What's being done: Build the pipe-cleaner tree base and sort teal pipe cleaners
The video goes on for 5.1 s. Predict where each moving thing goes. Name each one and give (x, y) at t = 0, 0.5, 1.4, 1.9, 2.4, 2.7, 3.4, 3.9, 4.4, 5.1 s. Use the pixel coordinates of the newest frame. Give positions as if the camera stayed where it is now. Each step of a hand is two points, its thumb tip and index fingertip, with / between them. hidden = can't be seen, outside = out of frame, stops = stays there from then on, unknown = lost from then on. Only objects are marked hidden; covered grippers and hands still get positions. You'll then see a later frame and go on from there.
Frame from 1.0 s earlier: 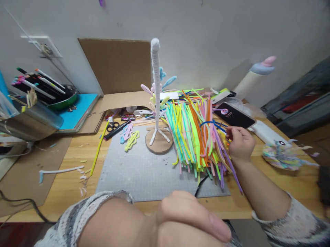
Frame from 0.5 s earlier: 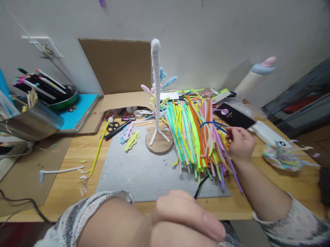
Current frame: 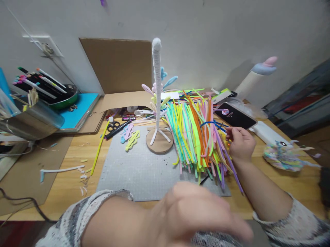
pink, lime and yellow pipe-cleaner bundle: (196, 136) (196, 136) (196, 136) (196, 136) (196, 136) (196, 136) (196, 136) (199, 139) (203, 137) (225, 128)
left hand: outside/(248, 244) (192, 172)/(181, 152) (199, 168)/(192, 145) (189, 166)/(186, 149) (185, 177)/(183, 154) (185, 177)/(182, 153) (186, 177)/(181, 153) (195, 169)/(186, 156) (197, 168)/(192, 161) (192, 167)/(192, 164)
right hand: (232, 129)/(226, 129) (211, 155)/(202, 144) (200, 167)/(191, 158) (198, 158)/(191, 156) (201, 160)/(197, 163) (254, 136)/(238, 133) (216, 142)/(206, 148) (202, 145)/(194, 143) (203, 140)/(205, 136) (221, 139)/(216, 126)

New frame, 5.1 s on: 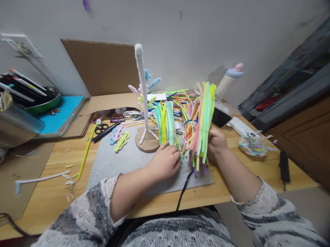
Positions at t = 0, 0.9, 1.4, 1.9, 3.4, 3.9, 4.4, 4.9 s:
teal, mint and yellow pipe-cleaner bundle: (167, 128) (167, 128) (167, 128) (168, 128) (177, 123) stops
left hand: (180, 161)/(180, 159) (180, 161)/(180, 158) (190, 178)/(191, 171) (166, 155)/(163, 143) (164, 148)/(166, 138) (181, 138)/(173, 126) (177, 142)/(174, 132) (171, 136)/(169, 132)

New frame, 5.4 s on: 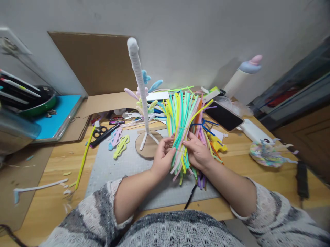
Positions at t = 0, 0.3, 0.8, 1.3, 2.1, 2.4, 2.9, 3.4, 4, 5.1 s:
teal, mint and yellow pipe-cleaner bundle: (182, 136) (182, 136) (182, 137) (182, 136) (215, 166) (238, 182) (188, 207) (163, 199) (161, 197) (172, 178)
left hand: (177, 147)/(174, 141) (174, 147)/(172, 141) (177, 150)/(178, 145) (180, 145)/(177, 139) (180, 166)/(182, 157) (187, 179)/(189, 170) (170, 224)/(173, 229) (149, 203)/(150, 201) (153, 205)/(158, 197) (145, 179)/(153, 173)
right hand: (182, 141)/(179, 130) (182, 141)/(179, 131) (182, 140)/(180, 131) (183, 143)/(182, 132) (224, 171)/(205, 161) (264, 218)/(222, 185) outside/(190, 222) (164, 205)/(153, 207) (157, 190)/(158, 217) (176, 193)/(161, 173)

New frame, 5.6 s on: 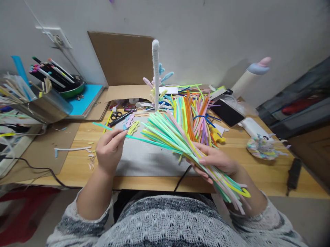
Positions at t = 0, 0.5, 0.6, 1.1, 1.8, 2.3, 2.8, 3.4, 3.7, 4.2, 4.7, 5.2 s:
teal, mint and yellow pipe-cleaner bundle: (193, 154) (193, 157) (189, 158) (186, 166) (236, 160) (194, 167) (215, 160) (237, 161) (197, 159) (175, 163) (172, 171) (174, 175)
teal pipe cleaner: (135, 138) (153, 159) (127, 149) stops
teal pipe cleaner: hidden hidden hidden (164, 159) (154, 155) (130, 147) stops
teal pipe cleaner: hidden hidden hidden hidden hidden hidden (166, 150) (159, 156) (132, 144) stops
left hand: (124, 137)/(128, 132) (141, 152)/(146, 147) (143, 151)/(149, 146) (159, 155)/(160, 155) (135, 147)/(136, 146) (158, 155)/(159, 152) (136, 143)/(136, 144) (137, 147)/(139, 144) (157, 153)/(150, 147) (162, 151)/(154, 147) (147, 152)/(147, 153) (156, 163)/(155, 164)
right hand: (199, 162)/(187, 151) (202, 169)/(189, 153) (196, 171)/(182, 153) (188, 178)/(175, 160) (238, 169)/(228, 164) (199, 172)/(184, 166) (222, 166)/(209, 161) (240, 163)/(229, 161) (205, 170)/(193, 163) (173, 178)/(163, 155) (173, 183)/(160, 164) (178, 190)/(165, 176)

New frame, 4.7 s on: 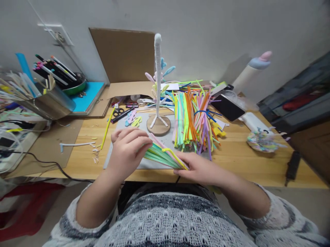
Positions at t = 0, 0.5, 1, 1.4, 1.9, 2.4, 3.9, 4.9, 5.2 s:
teal, mint and yellow pipe-cleaner bundle: (174, 162) (176, 166) (178, 169) (180, 169) (203, 165) (203, 156) (184, 166) (202, 161) (202, 160)
teal pipe cleaner: hidden hidden hidden (175, 167) (152, 140) (147, 147) stops
teal pipe cleaner: hidden hidden hidden hidden hidden hidden (172, 161) (147, 144) (147, 143)
left hand: (150, 143)/(150, 144) (159, 154)/(158, 155) (168, 163)/(169, 163) (168, 166)/(172, 165) (134, 138)/(138, 137) (141, 140)/(143, 135) (163, 154)/(164, 153) (131, 137)/(132, 139) (135, 136)/(136, 135)
right hand: (175, 173)/(163, 155) (180, 180)/(167, 167) (179, 182)/(172, 177) (179, 178)/(166, 165) (206, 172)/(195, 164) (205, 166)/(198, 160) (177, 168)/(173, 165) (205, 168)/(197, 163) (203, 169)/(196, 163)

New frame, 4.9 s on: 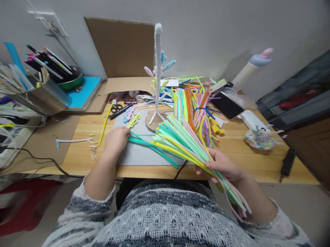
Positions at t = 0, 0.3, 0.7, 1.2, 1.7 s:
teal, mint and yellow pipe-cleaner bundle: (201, 157) (201, 156) (188, 162) (185, 162) (184, 161)
teal pipe cleaner: (146, 141) (146, 139) (115, 133) stops
left hand: (129, 134)/(131, 136) (133, 132)/(135, 131) (147, 138)/(148, 134) (148, 138)/(149, 138) (150, 141)/(149, 140)
right hand: (204, 165)/(196, 159) (202, 166)/(195, 159) (188, 172)/(180, 162) (184, 171)/(177, 163) (183, 171)/(178, 164)

